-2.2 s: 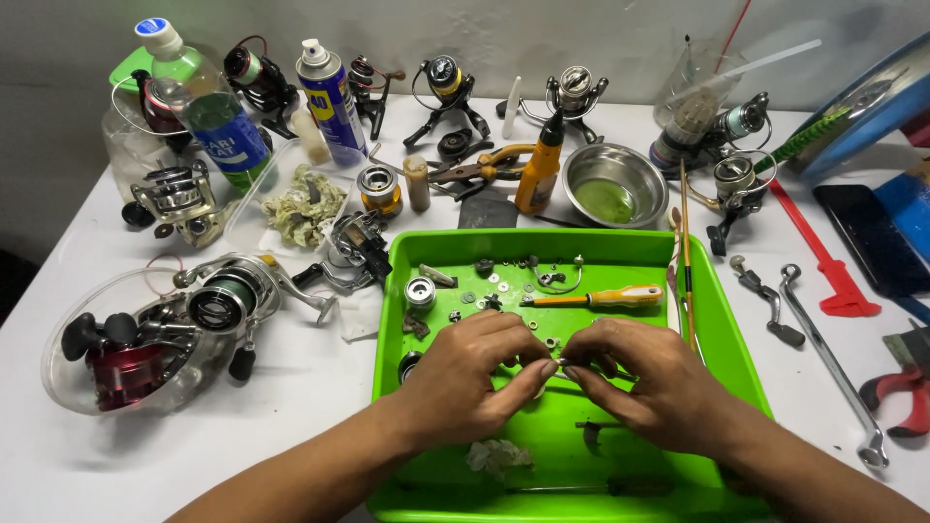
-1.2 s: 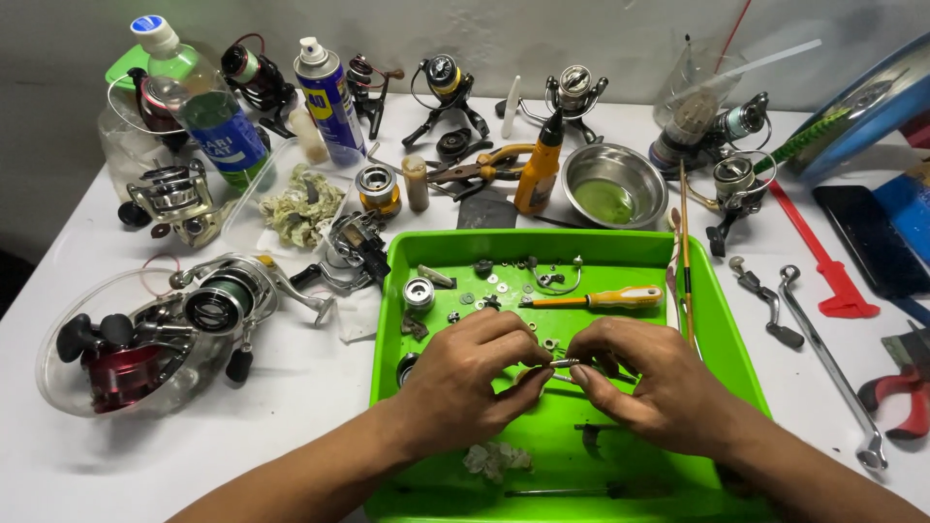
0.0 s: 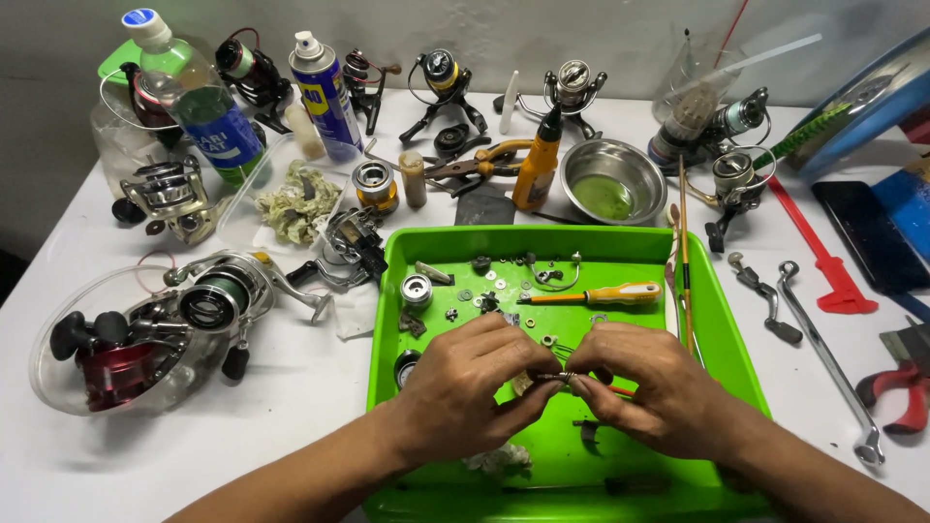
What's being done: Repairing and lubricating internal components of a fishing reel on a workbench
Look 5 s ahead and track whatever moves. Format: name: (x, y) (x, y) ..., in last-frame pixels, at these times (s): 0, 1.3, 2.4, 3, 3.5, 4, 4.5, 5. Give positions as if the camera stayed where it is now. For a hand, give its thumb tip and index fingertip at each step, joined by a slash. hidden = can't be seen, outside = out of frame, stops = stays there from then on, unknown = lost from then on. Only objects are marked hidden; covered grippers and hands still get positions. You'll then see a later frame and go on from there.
small metal pinion gear shaft: (557, 376) hidden hidden (555, 396) (553, 400) (556, 398) (560, 395) (564, 393)
left hand: (564, 383)/(554, 371) (558, 406)/(560, 395) (559, 401)/(564, 394) (557, 405)/(545, 398) (571, 405)/(545, 397) (569, 407)/(542, 403) (568, 404)/(540, 406) (564, 399)/(555, 389)
right hand: (574, 384)/(573, 380) (569, 399)/(579, 411) (572, 397)/(580, 417) (566, 398)/(593, 412) (562, 396)/(594, 415) (568, 398)/(597, 413) (571, 401)/(597, 411) (575, 387)/(577, 407)

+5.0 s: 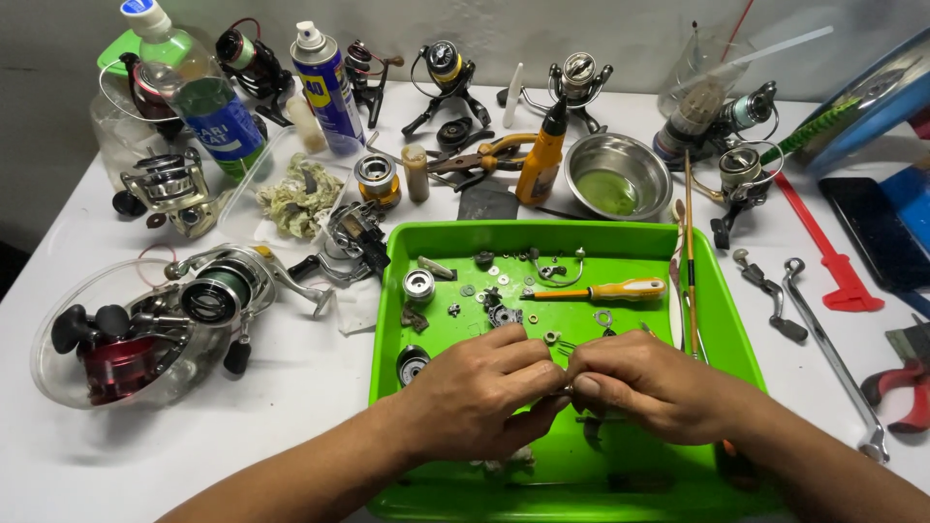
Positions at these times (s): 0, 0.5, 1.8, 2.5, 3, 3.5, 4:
left hand: (567, 396)/(558, 386) (562, 392)/(546, 392) (567, 393)/(546, 393) (565, 390)/(544, 388) (563, 383)/(537, 387) (560, 391)/(553, 390) (567, 383)/(541, 384)
right hand: (578, 383)/(580, 403) (568, 388)/(602, 403) (569, 387)/(605, 399) (575, 373)/(590, 401) stops

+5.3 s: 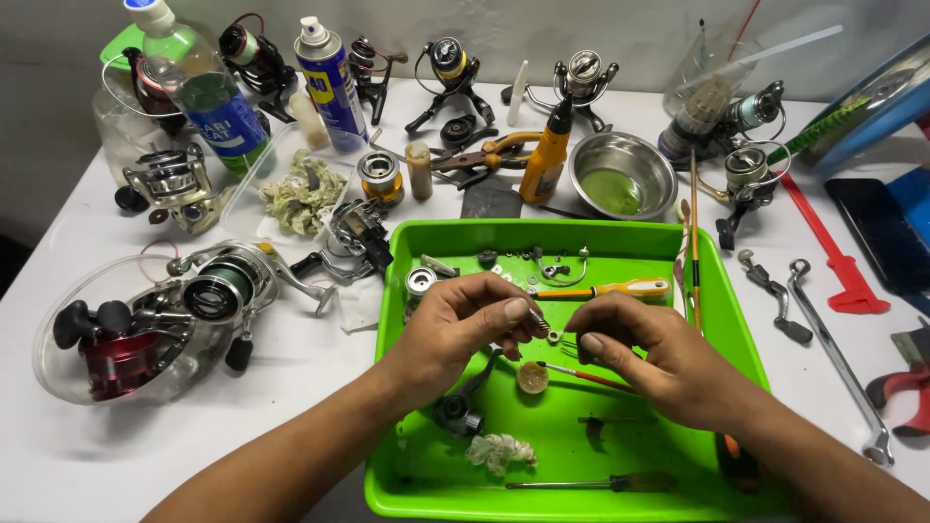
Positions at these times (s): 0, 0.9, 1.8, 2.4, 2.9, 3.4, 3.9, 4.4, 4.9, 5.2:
small metal pinion gear shaft: (536, 318) (565, 344) (562, 337) (543, 306) (528, 288) (505, 260) (506, 262) (513, 266) (517, 271) (519, 273)
red-handled paintbrush: (616, 385) (616, 385) (616, 385) (602, 381) (613, 359) (649, 319) (613, 337) stops
left hand: (522, 308)/(532, 313) (554, 350)/(553, 344) (552, 342)/(548, 341) (530, 314)/(533, 321) (514, 293)/(523, 310) (489, 269)/(502, 287) (491, 271)/(503, 282) (498, 277)/(507, 288) (503, 282)/(510, 293) (506, 284)/(511, 294)
right hand: (586, 343)/(569, 332) (579, 358)/(576, 344) (579, 354)/(576, 321) (601, 395)/(614, 375) (596, 362)/(583, 332) (628, 349)/(602, 347) (576, 364)/(562, 361) (577, 368)/(559, 363) stops

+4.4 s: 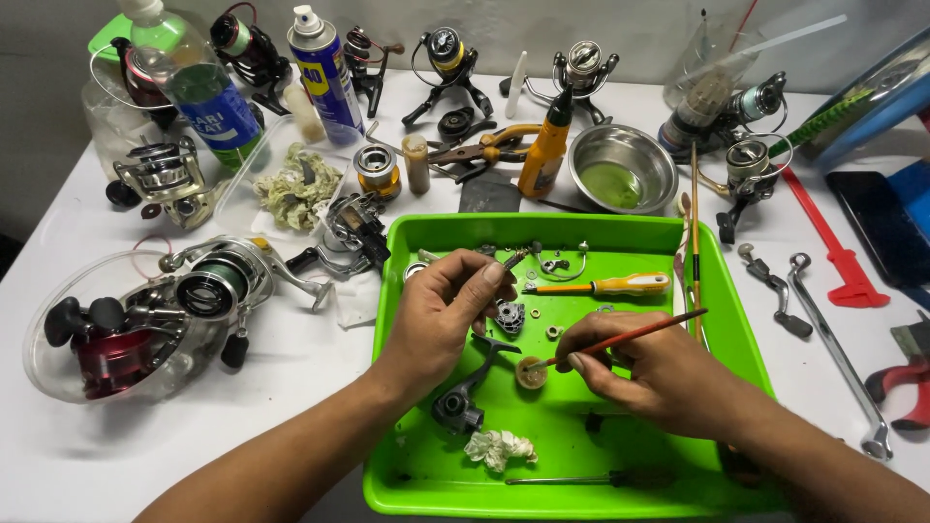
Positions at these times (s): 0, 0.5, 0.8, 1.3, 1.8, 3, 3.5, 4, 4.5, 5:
small metal pinion gear shaft: (513, 260) (517, 265) (519, 267) (526, 276) (542, 302) (543, 307) (546, 310) (542, 304) (538, 293) (538, 291)
red-handled paintbrush: (619, 338) (618, 339) (617, 340) (669, 328) (726, 360) (725, 362) (729, 364) (734, 362) (624, 361) (621, 361)
left hand: (498, 271)/(507, 283) (503, 276)/(509, 288) (506, 279)/(510, 288) (514, 287)/(519, 292) (532, 311)/(529, 308) (534, 315)/(533, 310) (535, 317)/(531, 311) (532, 314)/(529, 306) (529, 304)/(527, 298) (528, 303)/(527, 301)
right hand: (577, 363)/(558, 358) (579, 366)/(558, 358) (574, 367)/(558, 363) (605, 342)/(591, 338) (655, 339)/(639, 325) (655, 340)/(636, 328) (655, 344)/(635, 330) (656, 346)/(636, 340) (574, 375)/(559, 364) (573, 378)/(558, 367)

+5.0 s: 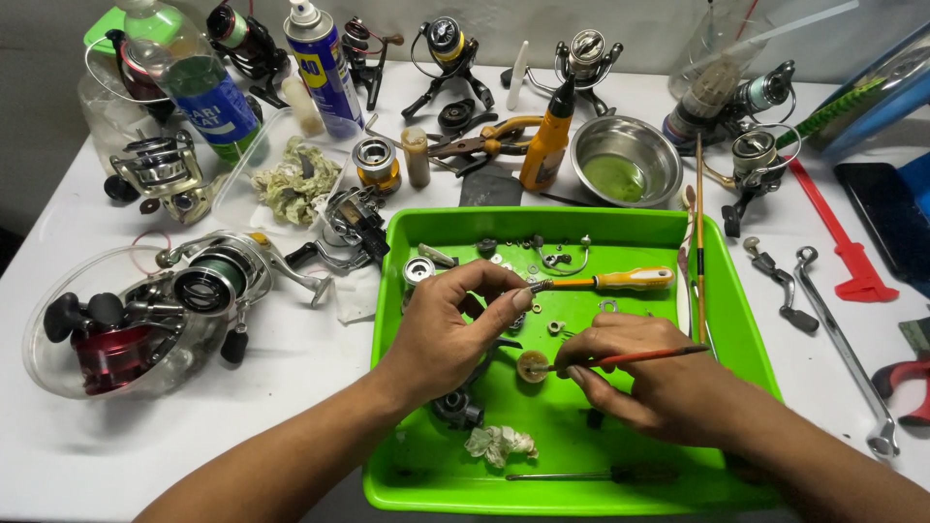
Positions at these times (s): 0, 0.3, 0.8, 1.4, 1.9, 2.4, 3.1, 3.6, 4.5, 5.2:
small metal pinion gear shaft: (538, 286) (538, 285) (540, 290) (542, 293) (543, 296) (543, 295) (542, 298) (543, 304) (541, 307) (551, 310)
red-handled paintbrush: (622, 357) (623, 356) (717, 363) (710, 365) (710, 366) (714, 369) (708, 378) (708, 381) (728, 387) (731, 301)
left hand: (528, 298)/(527, 297) (527, 294)/(526, 302) (528, 297)/(530, 309) (531, 301)/(530, 306) (532, 304)/(530, 307) (532, 304)/(532, 306) (530, 299)/(529, 324) (529, 301)/(529, 331) (526, 298)/(527, 332) (535, 309)/(538, 327)
right hand: (574, 374)/(559, 363) (574, 373)/(561, 362) (656, 337)/(636, 322) (650, 340)/(626, 328) (651, 342)/(630, 325) (655, 342)/(631, 324) (643, 351)/(623, 333) (647, 353)/(624, 331) (662, 362)/(638, 351) (675, 302)/(654, 303)

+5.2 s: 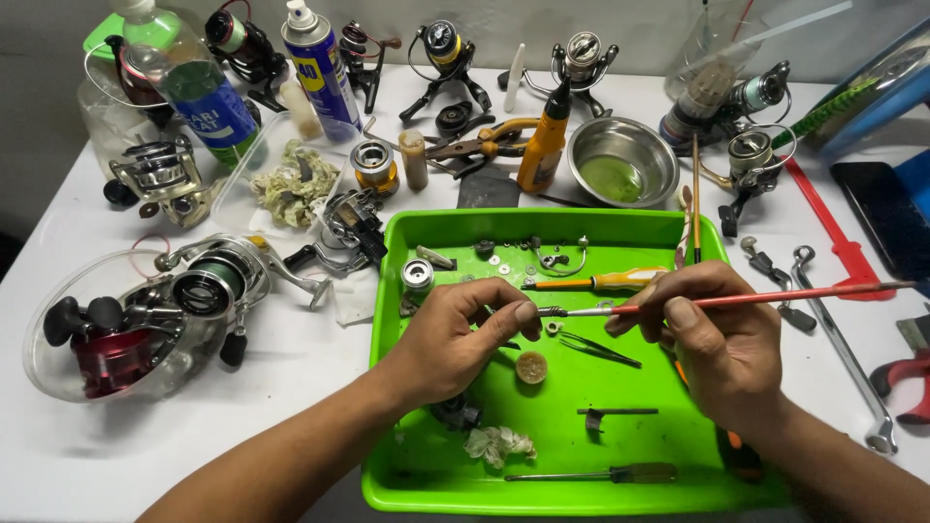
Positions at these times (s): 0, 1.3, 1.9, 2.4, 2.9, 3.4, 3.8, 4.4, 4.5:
small metal pinion gear shaft: (548, 311) (549, 313) (551, 317) (549, 320) (549, 324) (550, 326) (555, 329) stops
red-handled paintbrush: (727, 301) (731, 304) (732, 282) (711, 269) (694, 265) (683, 261) (678, 264) (674, 262) (704, 257)
left hand: (533, 310)/(535, 327) (535, 315)/(538, 323) (540, 323)/(541, 321) (542, 327)/(540, 321) (540, 331)/(538, 322) (539, 332)/(537, 321) (540, 339)/(536, 330) stops
right hand: (671, 302)/(651, 303) (675, 306)/(650, 306) (686, 286)/(669, 287) (672, 274)/(658, 277) (669, 266)/(655, 277) (664, 260)/(650, 278) (650, 263)/(635, 289) (652, 261)/(637, 286) (676, 255)/(659, 281)

